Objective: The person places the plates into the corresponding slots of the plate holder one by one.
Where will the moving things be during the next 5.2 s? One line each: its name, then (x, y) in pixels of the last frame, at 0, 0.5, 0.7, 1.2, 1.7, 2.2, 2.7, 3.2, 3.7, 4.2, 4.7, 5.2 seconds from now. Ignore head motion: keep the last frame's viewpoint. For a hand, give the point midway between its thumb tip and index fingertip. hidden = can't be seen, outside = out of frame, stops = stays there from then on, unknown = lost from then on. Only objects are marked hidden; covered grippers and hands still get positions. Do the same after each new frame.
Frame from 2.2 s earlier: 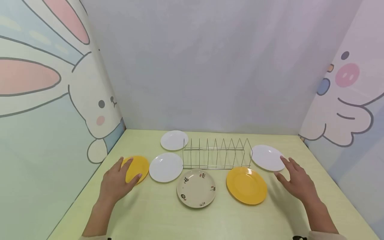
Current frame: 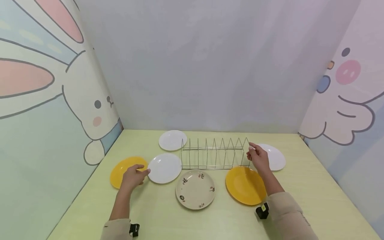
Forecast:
small white plate: (164, 168) (164, 168) (164, 168) (165, 166) (165, 164) (159, 157) (156, 153) (159, 147) (165, 141) (171, 136) (177, 138) (182, 142)
left hand: (145, 171) (148, 177) (148, 178) (148, 178) (148, 170) (143, 163) (140, 161) (143, 156) (152, 149) (161, 144) (170, 146) (177, 149)

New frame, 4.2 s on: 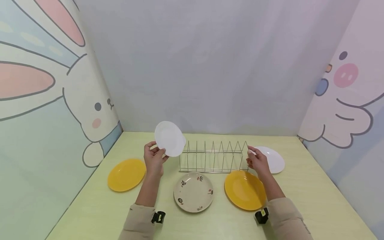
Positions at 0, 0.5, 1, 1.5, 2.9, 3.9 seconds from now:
small white plate: (169, 139) (175, 140) (180, 144) (183, 148) stops
left hand: (159, 146) (168, 148) (175, 151) (179, 154) (164, 150) (162, 147)

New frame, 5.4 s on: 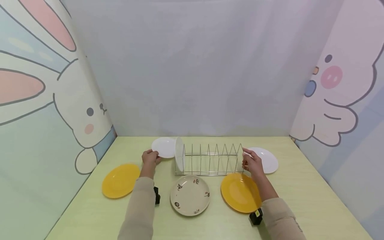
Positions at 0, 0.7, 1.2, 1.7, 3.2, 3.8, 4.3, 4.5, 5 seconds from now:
small white plate: (165, 147) (161, 141) (158, 141) (156, 141) (169, 136) (179, 142) (181, 147) (182, 149) (184, 152)
left hand: (154, 153) (148, 148) (147, 149) (144, 150) (159, 148) (171, 153) (174, 157) (176, 159) (177, 160)

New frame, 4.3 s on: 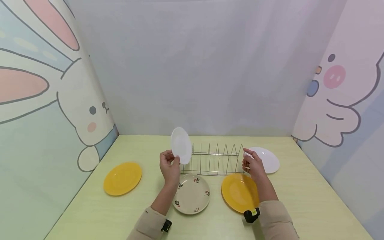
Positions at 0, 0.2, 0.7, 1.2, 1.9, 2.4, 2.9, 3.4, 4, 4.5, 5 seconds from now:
small white plate: (181, 145) (183, 148) (184, 151) (186, 154) stops
left hand: (174, 156) (176, 157) (178, 159) (180, 161) (183, 162) (181, 165) (160, 162) (135, 163) (132, 168) (123, 171) (111, 171)

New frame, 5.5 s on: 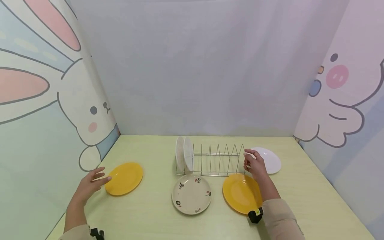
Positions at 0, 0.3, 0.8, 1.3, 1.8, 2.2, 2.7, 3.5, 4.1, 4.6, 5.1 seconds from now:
yellow plate: (124, 179) (124, 179) (124, 179) (124, 179) (124, 175) (124, 172) (128, 171) (138, 164) (149, 161) (156, 152) (163, 146)
left hand: (103, 175) (103, 181) (105, 184) (104, 185) (104, 177) (104, 175) (109, 176) (119, 169) (132, 166) (138, 158) (147, 151)

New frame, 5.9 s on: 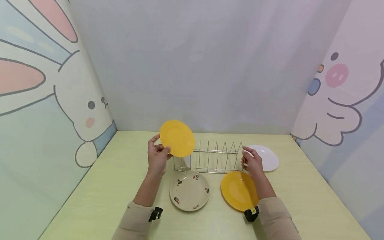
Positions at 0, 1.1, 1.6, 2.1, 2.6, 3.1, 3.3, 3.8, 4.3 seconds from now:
yellow plate: (177, 139) (191, 144) (194, 151) stops
left hand: (164, 142) (183, 149) (188, 154) (192, 152) (193, 153) (193, 161) (191, 164) (185, 174) (178, 180)

